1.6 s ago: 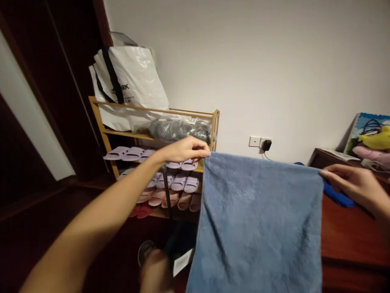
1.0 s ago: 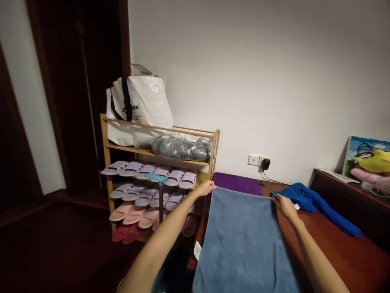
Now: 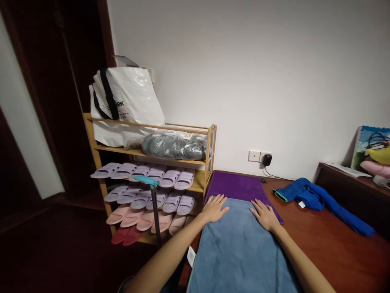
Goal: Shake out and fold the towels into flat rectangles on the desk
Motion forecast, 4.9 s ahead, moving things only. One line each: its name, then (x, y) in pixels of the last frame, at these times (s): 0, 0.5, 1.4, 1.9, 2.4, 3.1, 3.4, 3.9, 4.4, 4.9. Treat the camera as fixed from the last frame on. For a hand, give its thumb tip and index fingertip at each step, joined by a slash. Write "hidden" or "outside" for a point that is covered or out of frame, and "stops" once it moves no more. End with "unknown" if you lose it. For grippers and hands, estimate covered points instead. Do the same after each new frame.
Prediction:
gray-blue towel: (241, 248) (245, 271) (244, 281) (256, 279) (266, 262) (247, 225) (245, 225) (236, 217) (235, 222) (239, 225)
purple towel: (239, 189) (239, 189) (239, 189) (239, 189) (239, 189) (239, 189) (239, 189) (239, 189) (239, 189) (276, 222)
left hand: (229, 207)/(228, 198) (229, 225)/(228, 211) (208, 232)/(204, 230) (183, 218)/(179, 216) (196, 156)/(194, 160) (213, 159)/(210, 163) (217, 164)/(214, 169) (217, 178)/(216, 175) (229, 194)/(229, 186) (201, 263)/(213, 243)
right hand: (251, 210)/(252, 202) (256, 226)/(256, 215) unknown

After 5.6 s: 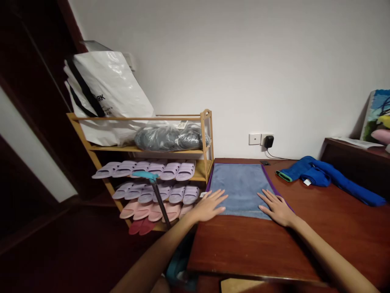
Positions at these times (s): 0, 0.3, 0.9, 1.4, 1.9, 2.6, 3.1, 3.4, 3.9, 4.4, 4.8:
gray-blue towel: (241, 188) (238, 179) stops
purple towel: (271, 182) (266, 175) (271, 185) stops
blue towel with green trim: (296, 169) (296, 169) (296, 169) (292, 178) (293, 187) (282, 228) (289, 252) (253, 251) (248, 248) (264, 240) (258, 238)
left hand: (225, 211)/(229, 198) (224, 195)/(227, 185) (223, 190)/(225, 180) (223, 188)/(224, 179) (222, 188)/(224, 179) (269, 233)/(265, 212) (223, 265)/(252, 248) (188, 251)/(213, 226) (219, 184)/(220, 187) (232, 243)/(239, 220) outside/(257, 255)
right hand: (261, 208)/(258, 195) (255, 194)/(253, 185) (275, 177)/(279, 179) (292, 186)/(293, 199) (291, 208)/(293, 201) (283, 235)/(282, 214) (297, 281)/(283, 252) (275, 259)/(270, 235) (273, 282)/(264, 250) (292, 242)/(293, 240) (270, 250)/(253, 226)

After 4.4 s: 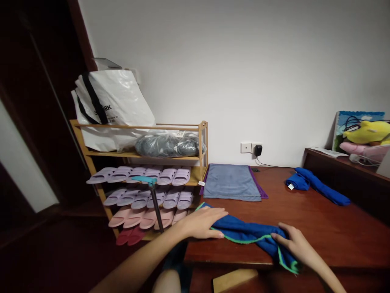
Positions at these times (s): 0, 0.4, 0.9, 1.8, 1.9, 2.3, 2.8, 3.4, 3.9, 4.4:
blue towel with green trim: (250, 232) (245, 231) (246, 235) (246, 230) (242, 232) (240, 235) (242, 235) (256, 236) (267, 240) (269, 245)
left hand: (224, 234)/(230, 216) (246, 275)/(244, 245) (240, 259)/(235, 252) (229, 262)/(226, 258) (228, 261)/(226, 260) (216, 259)/(218, 263) (198, 241)/(206, 242) (227, 248)/(231, 228) (227, 244)/(229, 226) (219, 241)/(220, 226)
right hand: (273, 233)/(274, 233) (255, 240)/(241, 222) (261, 224)/(256, 215) (295, 236)/(277, 226) (289, 239)/(274, 224) (249, 251)/(245, 233) (309, 242)/(301, 224) (300, 250)/(288, 237) unknown

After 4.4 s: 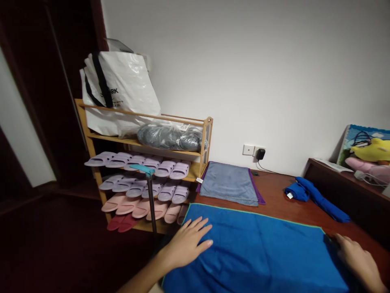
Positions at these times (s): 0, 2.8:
blue towel with green trim: (262, 254) (243, 218)
left hand: (211, 242)/(214, 227) (201, 173)/(199, 173)
right hand: (338, 248)/(331, 237) (298, 191)/(297, 195)

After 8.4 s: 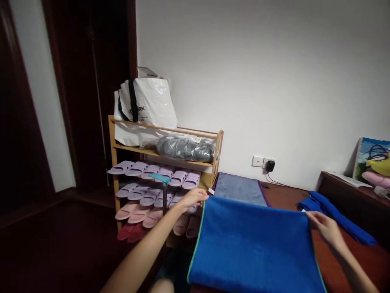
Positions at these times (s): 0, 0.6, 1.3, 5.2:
blue towel with green trim: (256, 246) (241, 236) (244, 241) (264, 191)
left hand: (212, 198)/(207, 200) (225, 205)/(224, 193) (231, 218)/(230, 206) (199, 146)/(202, 148)
right hand: (308, 215)/(307, 220) (268, 213)/(267, 205) (263, 223)/(262, 212) unknown

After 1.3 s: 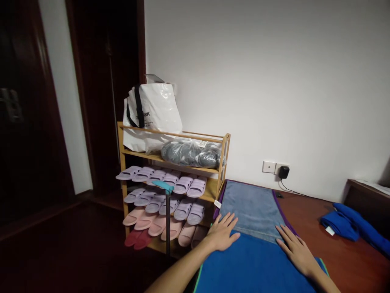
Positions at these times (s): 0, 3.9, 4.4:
blue towel with green trim: (256, 267) (283, 220) (281, 234)
left hand: (239, 236)/(238, 221) (198, 155)/(201, 157) (216, 161)/(215, 157)

